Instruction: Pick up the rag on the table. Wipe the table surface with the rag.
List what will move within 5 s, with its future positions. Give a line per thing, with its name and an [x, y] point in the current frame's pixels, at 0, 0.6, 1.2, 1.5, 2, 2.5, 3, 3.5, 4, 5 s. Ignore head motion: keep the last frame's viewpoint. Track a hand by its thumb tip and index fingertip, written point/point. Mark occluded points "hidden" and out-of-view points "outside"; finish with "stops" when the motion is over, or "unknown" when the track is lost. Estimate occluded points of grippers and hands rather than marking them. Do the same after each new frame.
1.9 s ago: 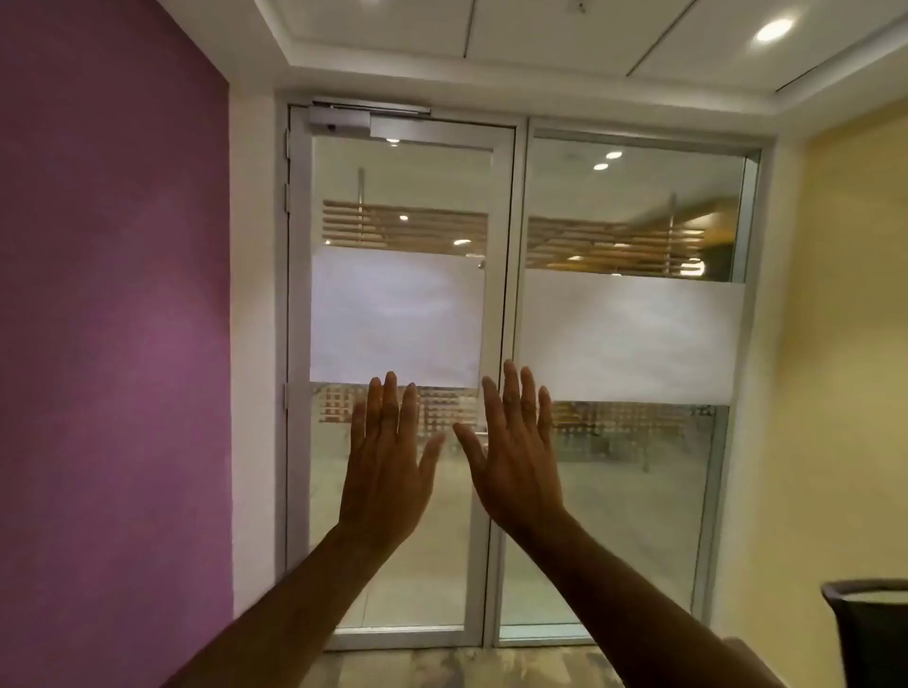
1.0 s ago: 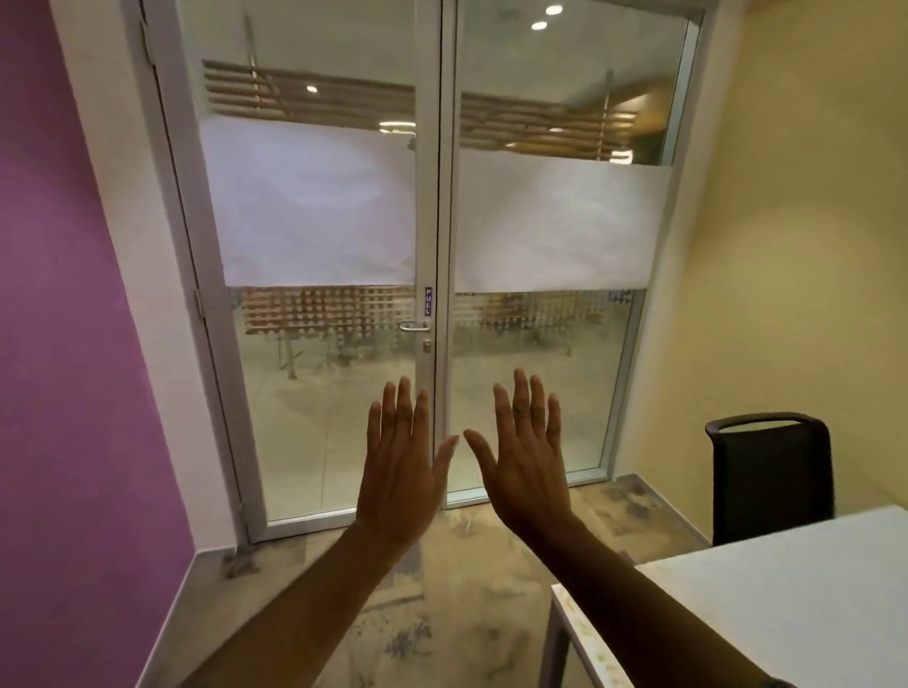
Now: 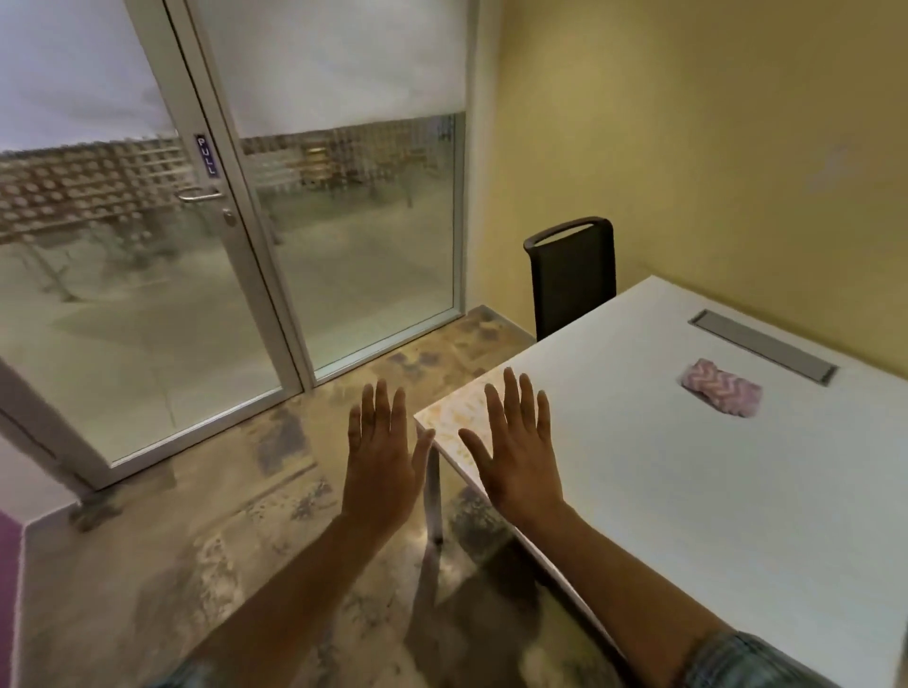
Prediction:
pink and purple zigzag rag: [721, 389] [721, 389] [721, 389] [721, 389] [721, 389] [721, 389] [721, 389] [721, 389] [721, 389] [655, 393]
left hand: [428, 429]/[399, 389] [544, 444]/[507, 405] [529, 407]/[511, 370] [504, 374]/[495, 340] [553, 349]/[550, 323] [623, 338]/[618, 316] [661, 343]/[660, 327] [676, 367]/[673, 357] [690, 377]/[684, 371] [645, 377]/[634, 383]
right hand: [464, 429]/[489, 380] [615, 465]/[630, 434] [594, 442]/[623, 424] [559, 414]/[598, 404] [598, 388]/[638, 385] [664, 372]/[698, 375] [685, 368]/[714, 376] [699, 383]/[730, 382] [710, 390]/[729, 387] [658, 389]/[655, 396]

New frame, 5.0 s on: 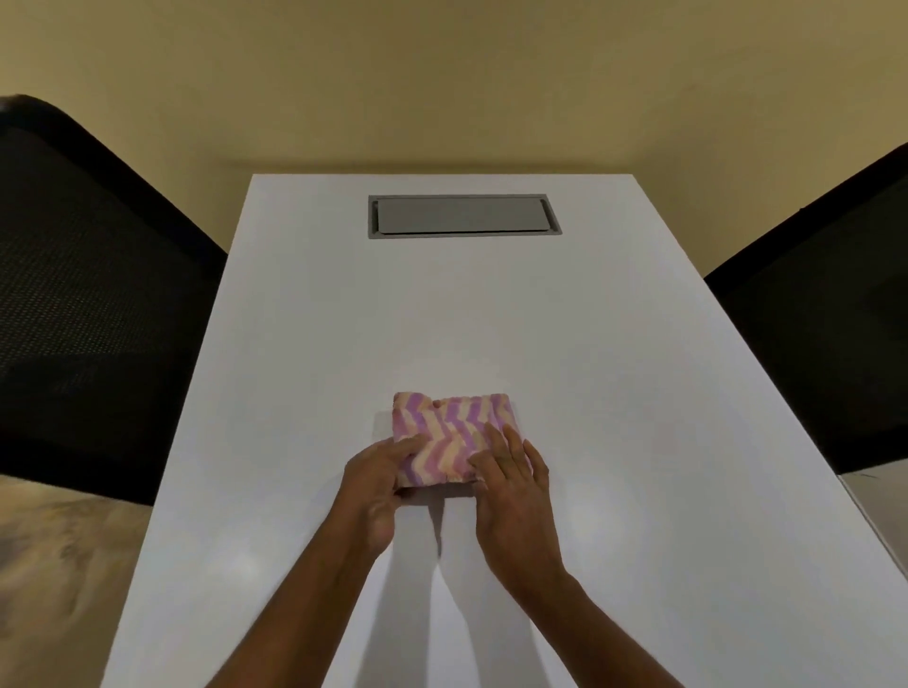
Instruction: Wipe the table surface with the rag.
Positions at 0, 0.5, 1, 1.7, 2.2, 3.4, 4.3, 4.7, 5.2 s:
pink and purple zigzag rag: [453, 438] [402, 517] [365, 645] outside outside outside outside outside outside
left hand: [426, 437]/[407, 443] [383, 531]/[387, 518] [292, 645]/[337, 666] outside [186, 642]/[229, 563] [238, 555]/[287, 507] [232, 576]/[295, 531] [227, 579]/[289, 534] [215, 604]/[288, 554]
right hand: [477, 467]/[471, 466] [404, 574]/[423, 497] outside/[401, 638] outside outside [265, 635]/[332, 621] outside [163, 643]/[215, 629] outside

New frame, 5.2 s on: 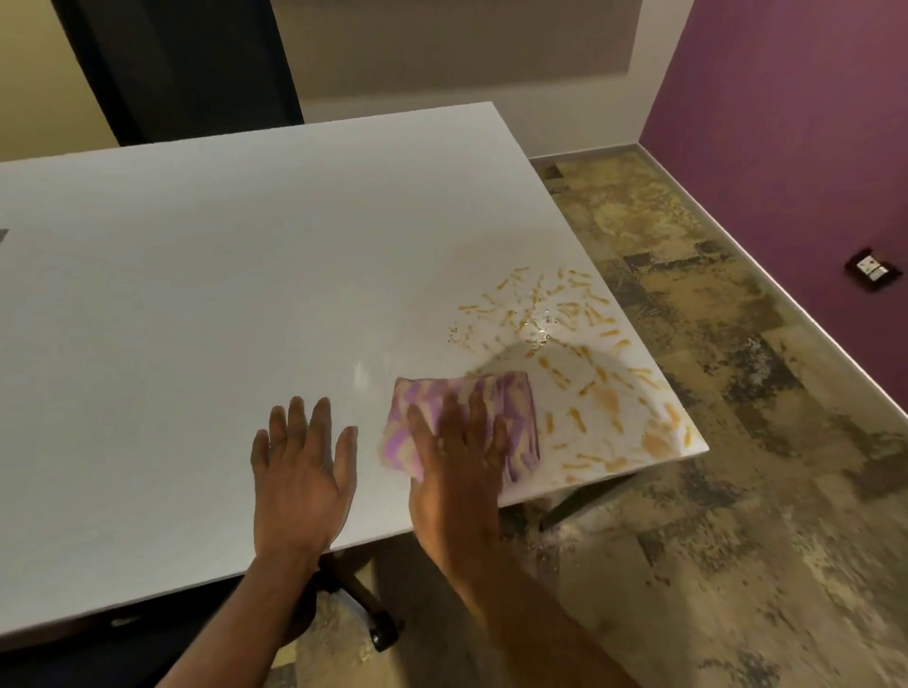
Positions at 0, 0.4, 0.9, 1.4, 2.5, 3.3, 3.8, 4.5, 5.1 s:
pink and purple zigzag rag: [461, 430] [483, 453] [466, 460] [461, 451] [553, 432] [452, 474] [504, 451] [526, 414] [477, 434]
left hand: [348, 430]/[320, 408] [355, 438]/[336, 413] [369, 442]/[344, 411] [369, 441]/[347, 410] [367, 440]/[346, 404] [357, 436]/[338, 405] [357, 436]/[338, 405] [362, 433]/[336, 402] [381, 419]/[358, 386]
right hand: [424, 477]/[416, 407] [462, 512]/[448, 443] [447, 522]/[431, 455] [435, 504]/[420, 439] [505, 462]/[512, 411] [437, 537]/[411, 469] [446, 486]/[458, 438] [468, 437]/[482, 389] [425, 467]/[448, 393]

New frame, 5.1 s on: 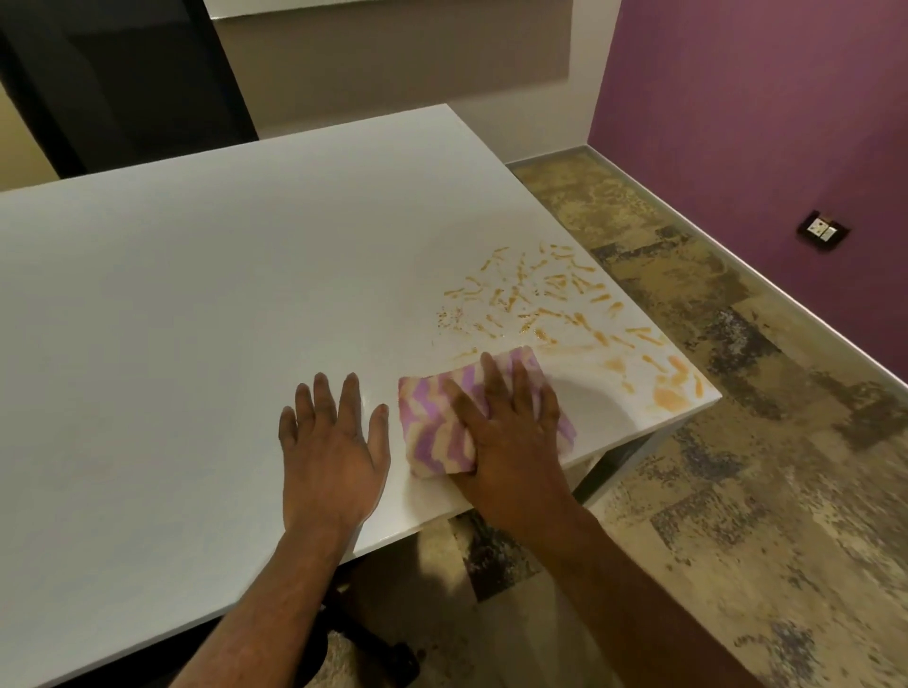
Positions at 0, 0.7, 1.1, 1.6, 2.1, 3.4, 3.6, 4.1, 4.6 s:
pink and purple zigzag rag: [484, 413] [477, 416] [511, 393] [470, 349] [502, 382] [508, 371] [522, 340] [480, 274] [428, 308]
left hand: [378, 412]/[348, 384] [384, 412]/[350, 382] [380, 405]/[350, 376] [378, 388]/[352, 359] [373, 373]/[348, 351] [366, 339]/[346, 328] [374, 336]/[355, 326] [372, 319]/[365, 308] [359, 321]/[348, 297]
right hand: [432, 456]/[447, 373] [393, 412]/[443, 364] [440, 380]/[484, 346] [396, 349]/[437, 315] [450, 390]/[480, 349] [461, 402]/[476, 355] [470, 349]/[500, 320] [434, 273]/[460, 258] [377, 339]/[382, 312]

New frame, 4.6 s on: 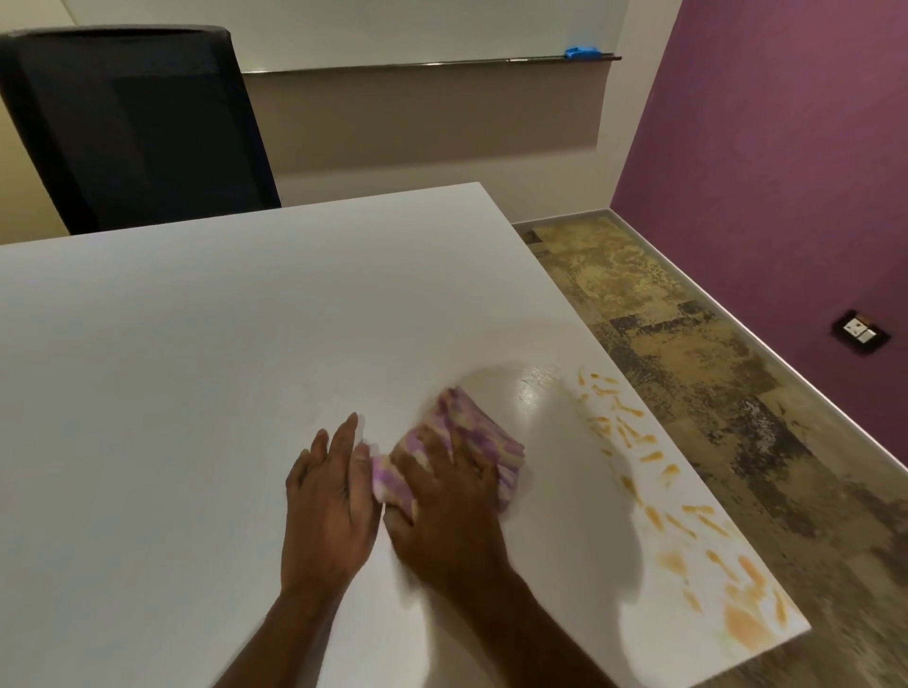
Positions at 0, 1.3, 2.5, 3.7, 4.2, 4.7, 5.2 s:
pink and purple zigzag rag: [450, 460] [470, 385] [630, 426] [530, 417] [648, 456] [727, 557] [584, 601]
left hand: [367, 469]/[357, 430] [409, 409]/[397, 375] [422, 427]/[410, 401] [435, 481]/[422, 449] [434, 488]/[419, 454] [435, 549]/[414, 506] [441, 598]/[416, 545]
right hand: [387, 503]/[395, 456] [414, 390]/[431, 358] [584, 421]/[592, 396] [474, 415]/[490, 387] [597, 440]/[608, 420] [668, 552]/[676, 507] [524, 633]/[526, 570]

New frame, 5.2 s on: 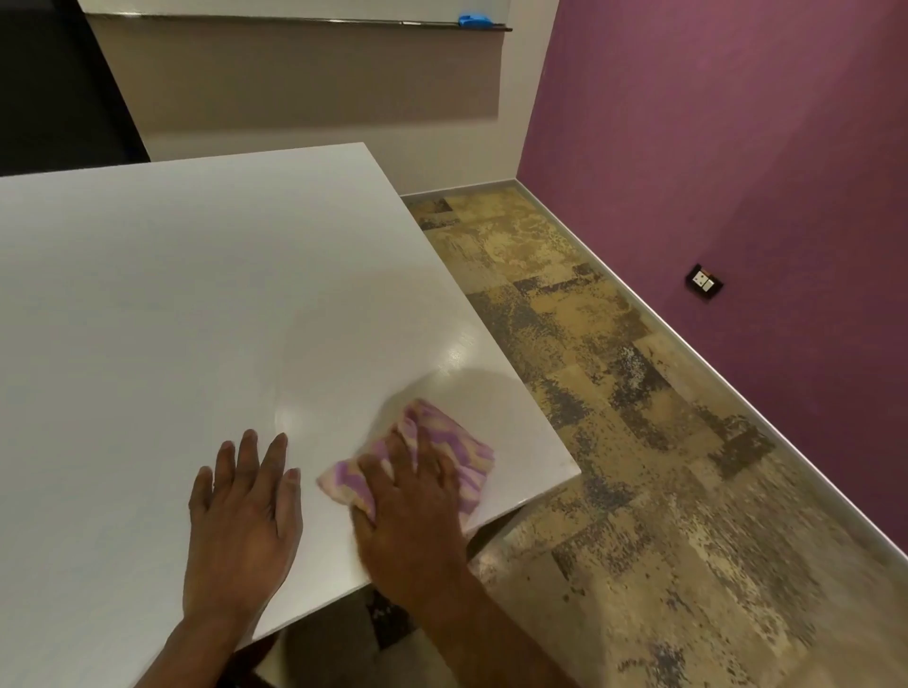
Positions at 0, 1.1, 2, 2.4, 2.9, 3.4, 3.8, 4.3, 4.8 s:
pink and purple zigzag rag: [410, 471] [397, 529] [292, 432] [291, 428] [286, 377] [313, 315] [383, 301] [454, 334] [512, 429]
left hand: [288, 480]/[276, 450] [220, 497]/[216, 461] [210, 417]/[211, 391] [220, 419]/[247, 404] [227, 381]/[243, 372] [240, 336]/[236, 311] [250, 337]/[236, 311] [292, 355]/[270, 329] [329, 421]/[303, 385]
right hand: [356, 496]/[367, 455] [339, 565]/[344, 513] [214, 476]/[241, 404] [217, 477]/[266, 407] [230, 389]/[257, 343] [251, 322]/[299, 287] [330, 298]/[376, 274] [409, 337]/[447, 307] [463, 438]/[499, 404]

